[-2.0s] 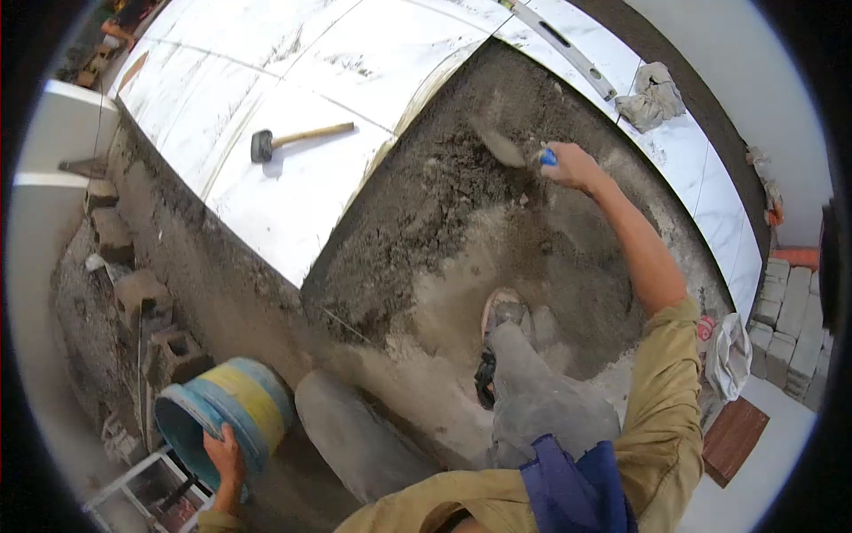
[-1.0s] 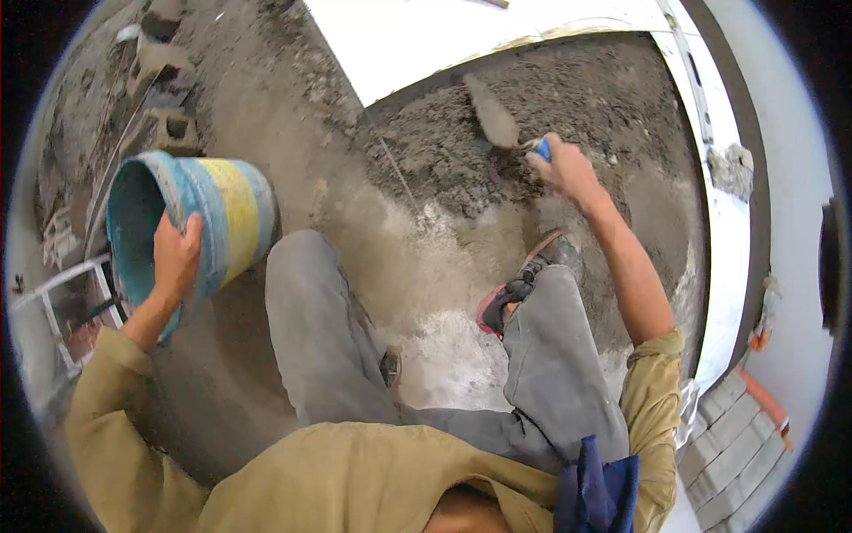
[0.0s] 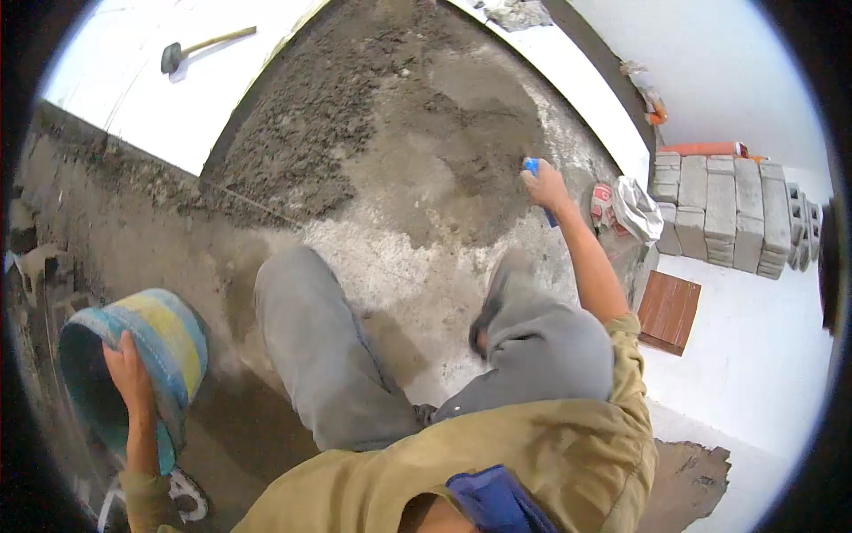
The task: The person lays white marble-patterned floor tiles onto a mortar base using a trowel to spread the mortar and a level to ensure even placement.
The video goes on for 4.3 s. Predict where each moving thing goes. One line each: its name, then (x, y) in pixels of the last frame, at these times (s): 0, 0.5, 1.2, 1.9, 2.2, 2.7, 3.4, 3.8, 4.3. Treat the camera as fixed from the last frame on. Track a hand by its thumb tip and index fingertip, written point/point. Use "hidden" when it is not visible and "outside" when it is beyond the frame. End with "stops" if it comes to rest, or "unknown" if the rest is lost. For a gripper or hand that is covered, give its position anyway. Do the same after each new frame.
blue-handled trowel: (524, 163) (512, 170) (520, 181) (472, 216) (356, 223) (431, 233) (546, 186) (484, 246) (522, 250)
blue bucket with yellow band: (133, 362) (145, 375) (148, 384) (147, 391) (140, 393) (148, 392) (147, 365) stops
left hand: (121, 331)/(114, 322) (116, 334)/(109, 332) (168, 384)/(151, 376) (183, 406)/(163, 396) (176, 402)/(160, 393) (173, 403)/(153, 393) (166, 400)/(147, 396) stops
right hand: (521, 178)/(531, 176) (524, 186)/(530, 175) (512, 192)/(516, 193) (456, 229)/(462, 235) (355, 247)/(365, 232) (457, 233)/(449, 220) (535, 199)/(542, 199) (494, 274)/(501, 268) (537, 256)/(531, 244)

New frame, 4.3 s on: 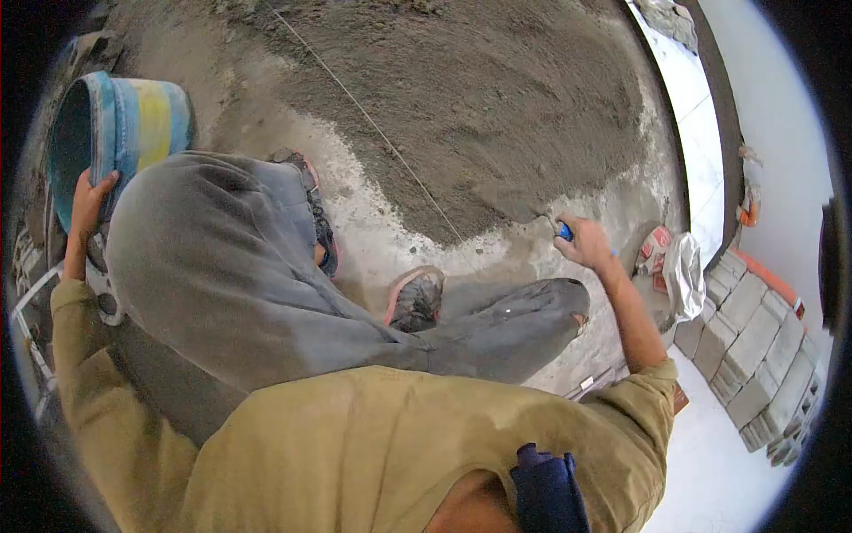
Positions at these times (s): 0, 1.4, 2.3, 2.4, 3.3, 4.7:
blue-handled trowel: (549, 223) (363, 53) (498, 103) (466, 132) (620, 152) (615, 78)
blue bucket with yellow band: (117, 136) (90, 164) (106, 144) (110, 144) (94, 142) (115, 133)
left hand: (109, 173)/(100, 169) (107, 178)/(105, 171) (109, 175)/(104, 169) (110, 175)/(105, 169) (114, 178)/(87, 171) (109, 186)/(98, 192)
right hand: (562, 239)/(562, 222) (362, 67)/(383, 74) (504, 129)/(517, 132) (486, 153)/(498, 149) (620, 143)/(609, 149) (610, 71)/(603, 81)

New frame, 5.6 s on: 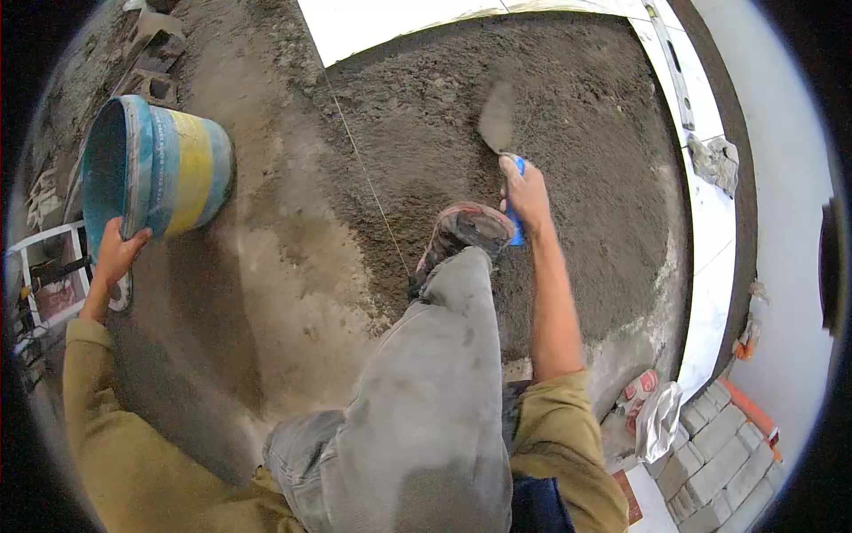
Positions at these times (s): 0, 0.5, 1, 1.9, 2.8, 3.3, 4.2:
blue-handled trowel: (502, 144) (454, 140) (574, 125) (444, 101) (405, 122) (388, 106) (381, 101)
right hand: (513, 155)/(509, 169) (478, 159)/(483, 143) (572, 128)/(569, 138) (441, 108)/(452, 128) (439, 129)/(431, 111) (408, 109)/(425, 107) (409, 111)/(410, 101)

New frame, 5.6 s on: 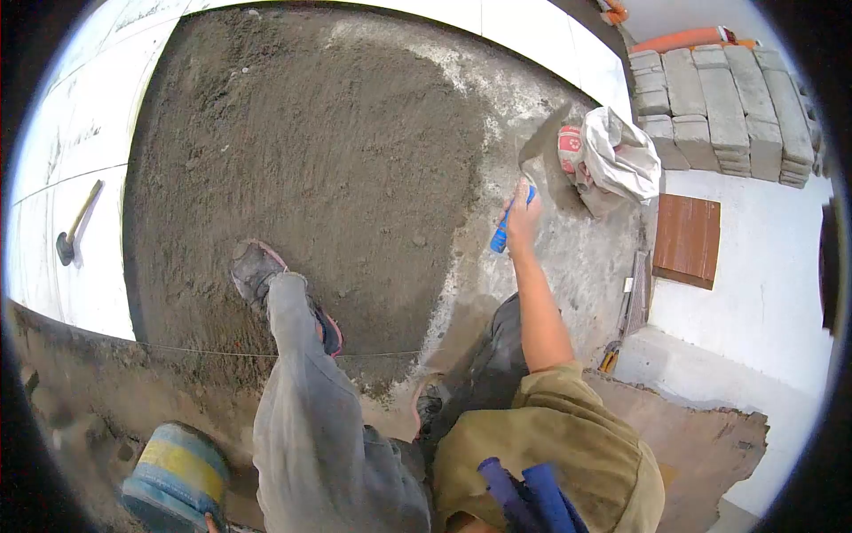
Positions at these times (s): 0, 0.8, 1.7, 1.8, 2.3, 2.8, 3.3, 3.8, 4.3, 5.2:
blue-handled trowel: (530, 184) (382, 110) (457, 172) (420, 186) (394, 208) (432, 234) (359, 253) (422, 223) (392, 296) (397, 304)
blue bucket with yellow band: (176, 480) (172, 487) (174, 484) (174, 485) (175, 481) (174, 483) (174, 486) (174, 483) (176, 483) (171, 517)
left hand: (209, 514)/(201, 517) (208, 519)/(199, 527) (208, 515)/(211, 528) (208, 516)/(212, 529) (203, 508)/(201, 520) (205, 516)/(201, 523) (205, 517)/(200, 524) (205, 516)/(198, 519) (198, 497)/(192, 497) (206, 516)/(201, 517)
right hand: (516, 180)/(507, 196) (383, 118)/(383, 131) (448, 189)/(455, 190) (424, 204)/(430, 204) (401, 250)/(414, 233) (427, 253)/(431, 259) (378, 280)/(383, 268) (450, 241)/(451, 225) (434, 298)/(429, 287) (427, 290)/(416, 282)

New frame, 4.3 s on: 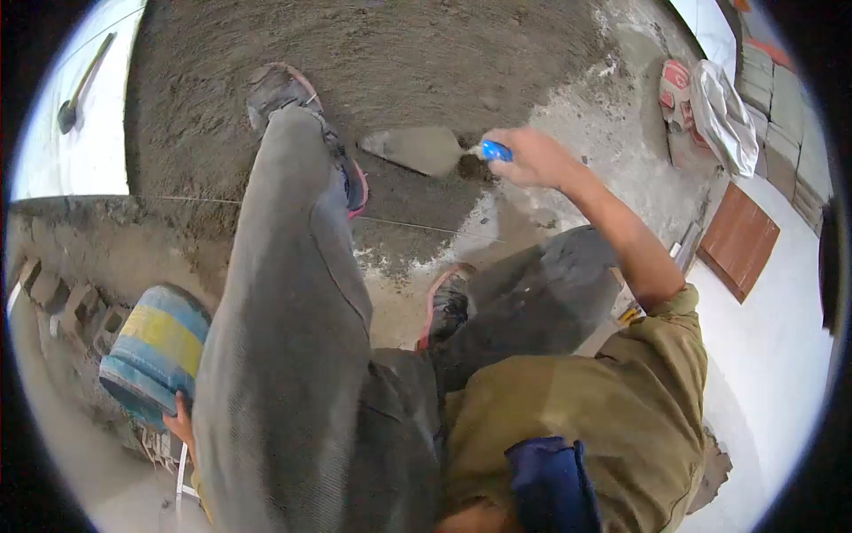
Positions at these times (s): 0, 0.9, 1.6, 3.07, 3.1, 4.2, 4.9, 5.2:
blue-handled trowel: (446, 151) (451, 161) (438, 149) outside outside outside outside outside
blue bucket with yellow band: (153, 354) (142, 396) (119, 385) (144, 375) (146, 374) (144, 356) (148, 346) (153, 332)
left hand: (174, 369)/(169, 369) (178, 393)/(174, 393) (174, 384)/(162, 387) (180, 392)/(173, 389) (181, 393)/(173, 390) (123, 361)/(132, 360) (129, 362)/(143, 368) unknown
right hand: (499, 167)/(495, 153) (493, 154)/(482, 140) (467, 141)/(443, 139) outside outside outside outside outside

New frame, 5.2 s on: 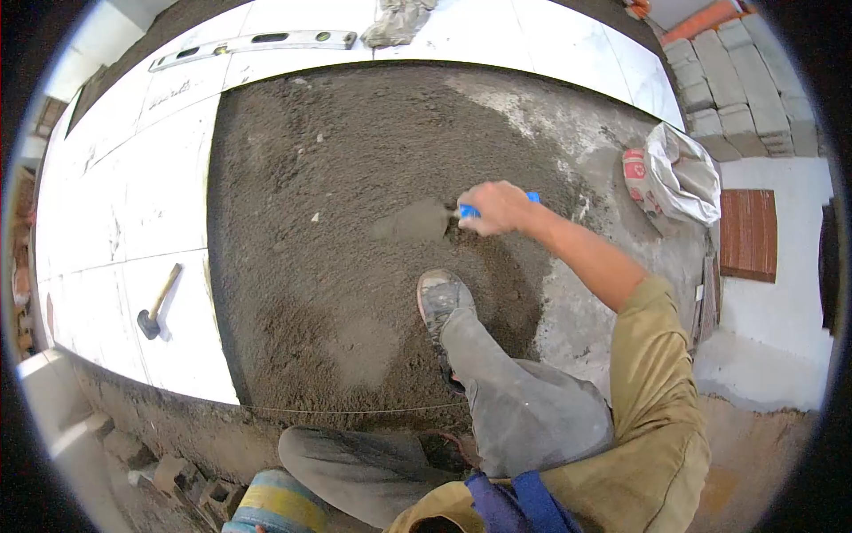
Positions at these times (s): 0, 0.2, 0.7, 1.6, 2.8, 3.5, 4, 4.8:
blue-handled trowel: (441, 217) (470, 135) (477, 125) (535, 146) (351, 138) (516, 183) (569, 220) (347, 224)
blue bucket with yellow band: (277, 506) (279, 499) (281, 493) (277, 481) (271, 522) (280, 502) (289, 504) (274, 527)
right hand: (466, 225)/(472, 212) (487, 153)/(493, 144) (491, 139)/(504, 142) (537, 152)/(538, 169) (345, 144)/(356, 155) (510, 194)/(509, 202) (562, 228)/(566, 237) (353, 238)/(359, 243)

